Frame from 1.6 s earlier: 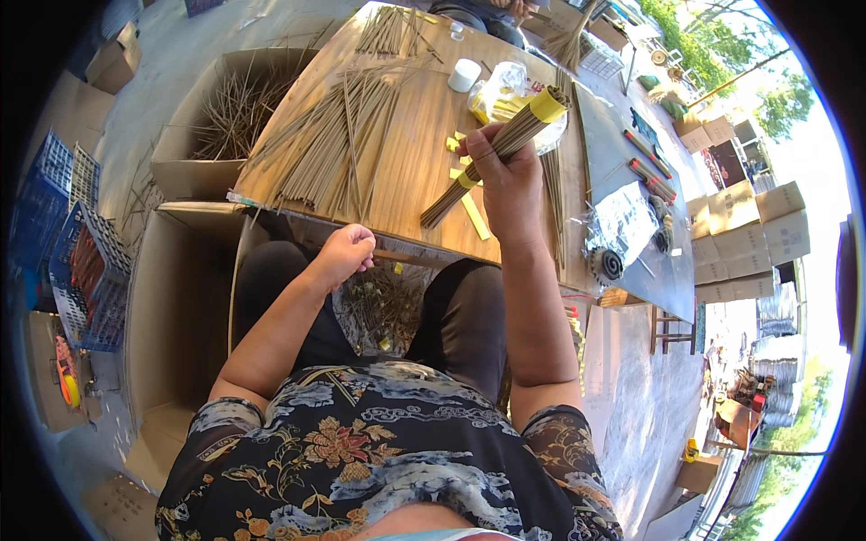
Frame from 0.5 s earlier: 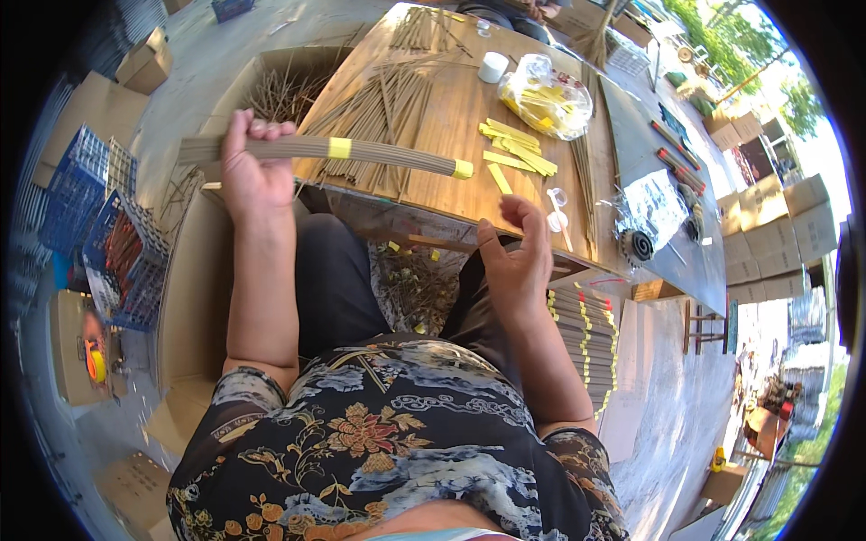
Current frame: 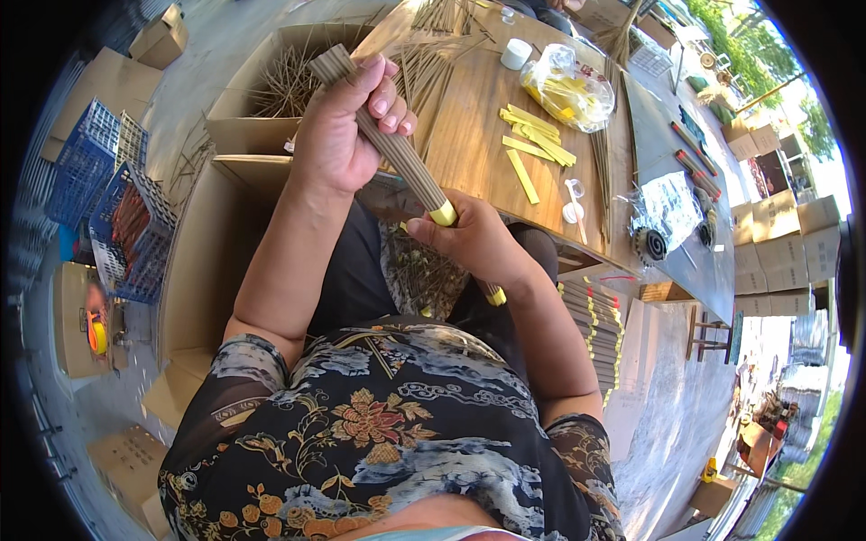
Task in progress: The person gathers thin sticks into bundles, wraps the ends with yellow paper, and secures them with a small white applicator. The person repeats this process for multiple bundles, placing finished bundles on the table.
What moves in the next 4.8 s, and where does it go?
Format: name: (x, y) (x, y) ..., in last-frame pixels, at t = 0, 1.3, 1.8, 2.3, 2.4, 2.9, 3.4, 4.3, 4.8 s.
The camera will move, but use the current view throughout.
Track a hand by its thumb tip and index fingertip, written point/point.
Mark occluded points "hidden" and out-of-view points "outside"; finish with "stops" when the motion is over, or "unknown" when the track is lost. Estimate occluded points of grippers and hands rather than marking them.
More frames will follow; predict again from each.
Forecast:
bundle of thin brown sticks with yellow bands: (430, 196) (423, 196) (425, 193) (434, 178) (432, 175) (423, 171) (428, 181) (433, 157) (491, 160)
left hand: (368, 60)/(388, 70) (394, 37)/(414, 58) (397, 34)/(414, 55) (376, 34)/(429, 37) (388, 47)/(409, 36) (413, 49)/(424, 50) (387, 34)/(444, 41) (489, 124)/(479, 129) (508, 167)/(507, 141)
right hand: (411, 227)/(434, 226) (398, 211)/(411, 222) (396, 209)/(408, 212) (400, 179)/(411, 184) (403, 174)/(416, 176) (397, 180)/(412, 174) (399, 181)/(407, 173) (405, 181)/(415, 153) (519, 183)/(561, 128)

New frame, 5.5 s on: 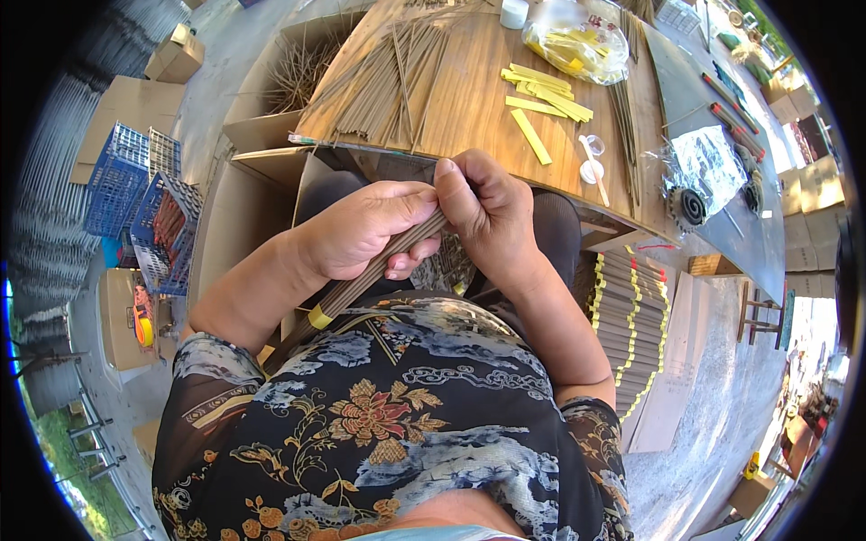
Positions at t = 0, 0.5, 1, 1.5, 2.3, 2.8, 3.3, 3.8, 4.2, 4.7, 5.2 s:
bundle of thin brown sticks with yellow bands: (355, 287) (358, 281) (337, 250) (333, 247) (338, 258) (338, 286) (350, 317) (356, 335) (356, 323) (377, 300) (383, 325)
yellow paper strip: (530, 135) (530, 135) (527, 143) (525, 149) (505, 178) (400, 232) (399, 263) (404, 279) (397, 273) (412, 257) (416, 265)
left hand: (432, 188)/(451, 219) (430, 196)/(444, 230) (408, 180)/(413, 208) (395, 192)/(398, 213) (378, 212)/(380, 232) (379, 235)/(396, 240) (383, 273)/(409, 256) (382, 280)/(410, 298) (377, 271)/(403, 292) (397, 274)/(413, 244) (411, 287)/(407, 216)
right hand: (436, 174)/(445, 186) (434, 215)/(434, 202) (491, 119)/(493, 119) (521, 131)/(533, 128) (495, 146)/(504, 143) (403, 239)/(408, 238) (401, 278)/(414, 282) (404, 301)/(427, 301) (402, 286)/(434, 280) (408, 280)/(411, 277) (426, 304)/(418, 283)

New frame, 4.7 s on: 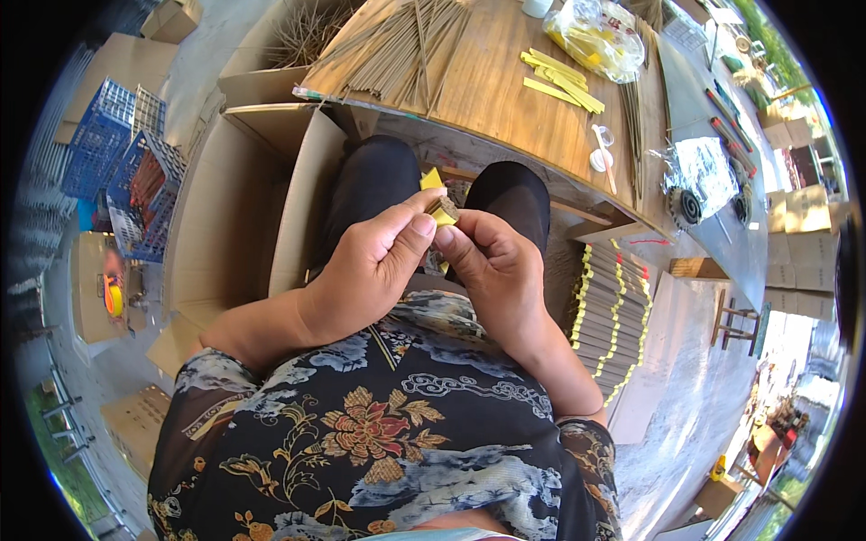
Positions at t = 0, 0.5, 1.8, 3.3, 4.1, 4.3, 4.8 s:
bundle of thin brown sticks with yellow bands: (399, 257) (407, 285) (411, 302) (413, 294) (459, 244) (450, 212) (468, 196)
yellow paper strip: (441, 214) (446, 222) (467, 297) (444, 279) (493, 217) (492, 178) (512, 162)
small white glue applicator stick: (605, 160) (605, 160) (605, 160) (605, 160) (605, 160) (605, 160) (622, 148)
left hand: (430, 227)/(442, 200) (449, 241)/(438, 169) (459, 249)/(490, 251) (434, 251)/(463, 261) (499, 216)/(493, 244) (495, 166)/(492, 184) (514, 146)/(510, 154)
right hand: (440, 236)/(439, 235) (463, 262)/(451, 240) (482, 301)/(464, 281) (455, 297)/(475, 260) (488, 258)/(508, 201) (600, 164)/(610, 156) (617, 172)/(614, 179)

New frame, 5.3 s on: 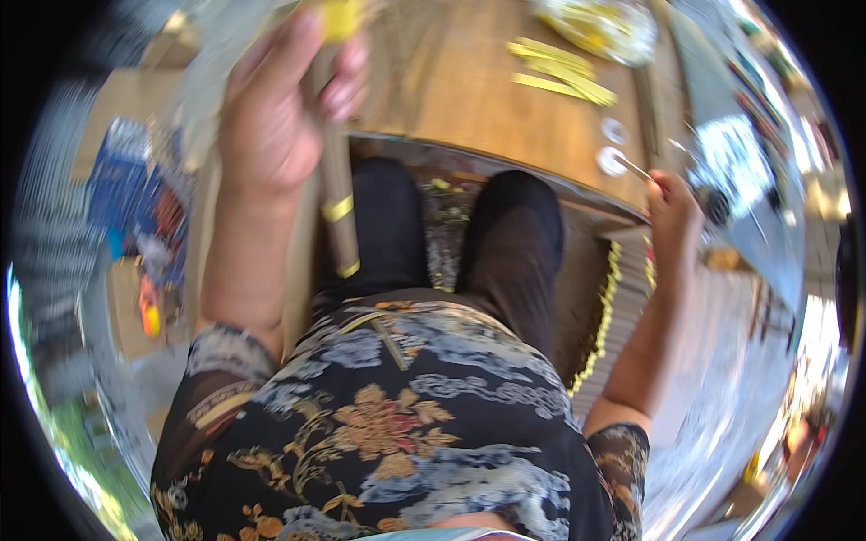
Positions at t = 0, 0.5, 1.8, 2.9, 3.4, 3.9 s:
bundle of thin brown sticks with yellow bands: (334, 162) (312, 100) (400, 206) (355, 257) (353, 258) (362, 240)
yellow paper strip: (338, 19) hidden (384, 62) (331, 136) (338, 110) (349, 102)
small white glue applicator stick: (637, 169) (633, 172) (573, 119) (449, 143) (457, 144) (489, 162)
left hand: (301, 24)/(356, 26) outside (321, 38)/(436, 63) (299, 110)/(398, 111) (281, 98)/(383, 107) (282, 96)/(397, 106)
right hand: (654, 184)/(652, 176) (649, 182)/(650, 177) (647, 184)/(641, 170) (546, 193)/(534, 178) (527, 236)/(538, 215) (577, 252)/(582, 233)

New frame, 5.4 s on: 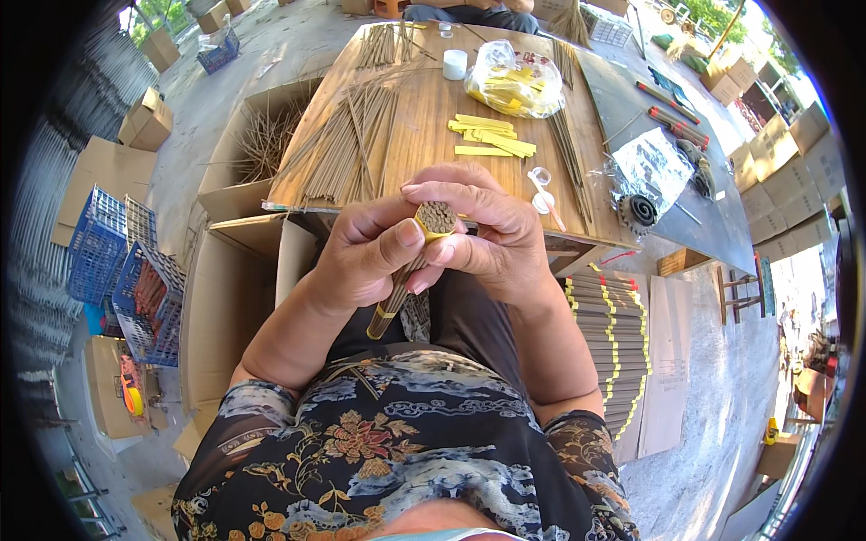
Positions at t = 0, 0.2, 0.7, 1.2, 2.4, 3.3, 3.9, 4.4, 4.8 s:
bundle of thin brown sticks with yellow bands: (403, 281) (393, 289) (381, 290) (370, 224) (299, 189) (265, 193) (234, 209) (227, 203) (342, 111)
yellow paper strip: (433, 235) (421, 242) (409, 223) (355, 128) (386, 254) (384, 237) (382, 262) (374, 249) hidden
left hand: (407, 222)/(454, 231) (392, 224)/(447, 239) (381, 200)/(446, 207) (318, 130)/(386, 118) (268, 132)/(283, 140) (231, 151)/(246, 154) (195, 174)/(219, 149) (202, 163)/(213, 143) (372, 94)/(362, 77)
right hand: (429, 258)/(415, 200) (430, 267)/(409, 204) (419, 236)/(399, 194) (376, 247)/(364, 208) (421, 224)/(403, 233) (399, 268)/(405, 253) (410, 259)/(404, 265) (416, 251)/(411, 255) (490, 232)/(488, 231)

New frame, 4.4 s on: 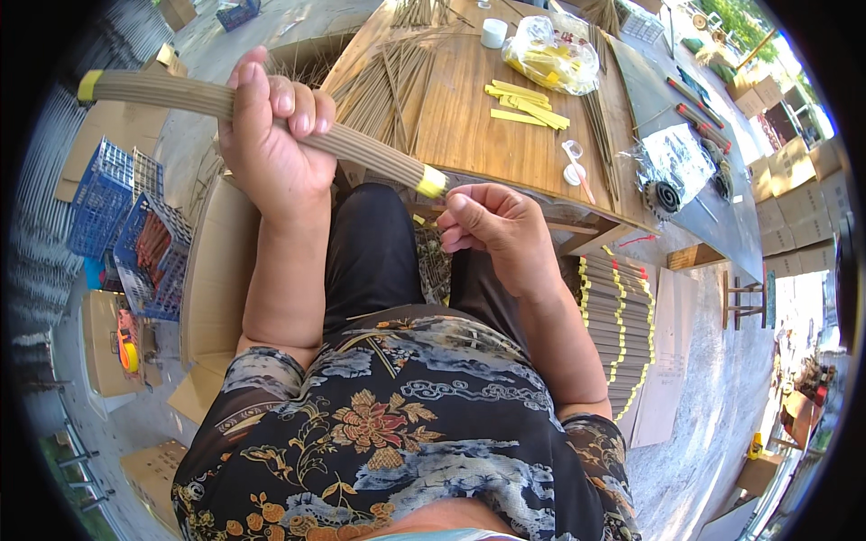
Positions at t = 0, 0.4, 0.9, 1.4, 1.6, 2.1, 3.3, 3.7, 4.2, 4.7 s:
bundle of thin brown sticks with yellow bands: (273, 115) (397, 50) (446, 70) (457, 85) (448, 71) (405, 93) (718, 282) (584, 340) (606, 315) (613, 308)
yellow paper strip: (432, 181) hidden hidden hidden hidden (448, 177) (646, 289) (525, 341) (560, 307) (567, 310)
left hand: (253, 70)/(269, 51) (433, 37)/(420, 22) (472, 68)/(465, 52) (480, 87)/(476, 74) (473, 70)/(463, 51) (410, 50)/(419, 54) (468, 161)/(458, 109) (466, 170)/(461, 145) (453, 165)/(446, 146) (439, 158)/(432, 142)
right hand: (464, 195)/(454, 201) (526, 193)/(523, 192) (533, 209)/(534, 205) (528, 208)/(528, 204) (527, 206)/(527, 202) (530, 191)/(523, 187) (764, 278)/(752, 267) (605, 327)/(602, 328) (619, 308)/(616, 311) (611, 309)/(610, 310)

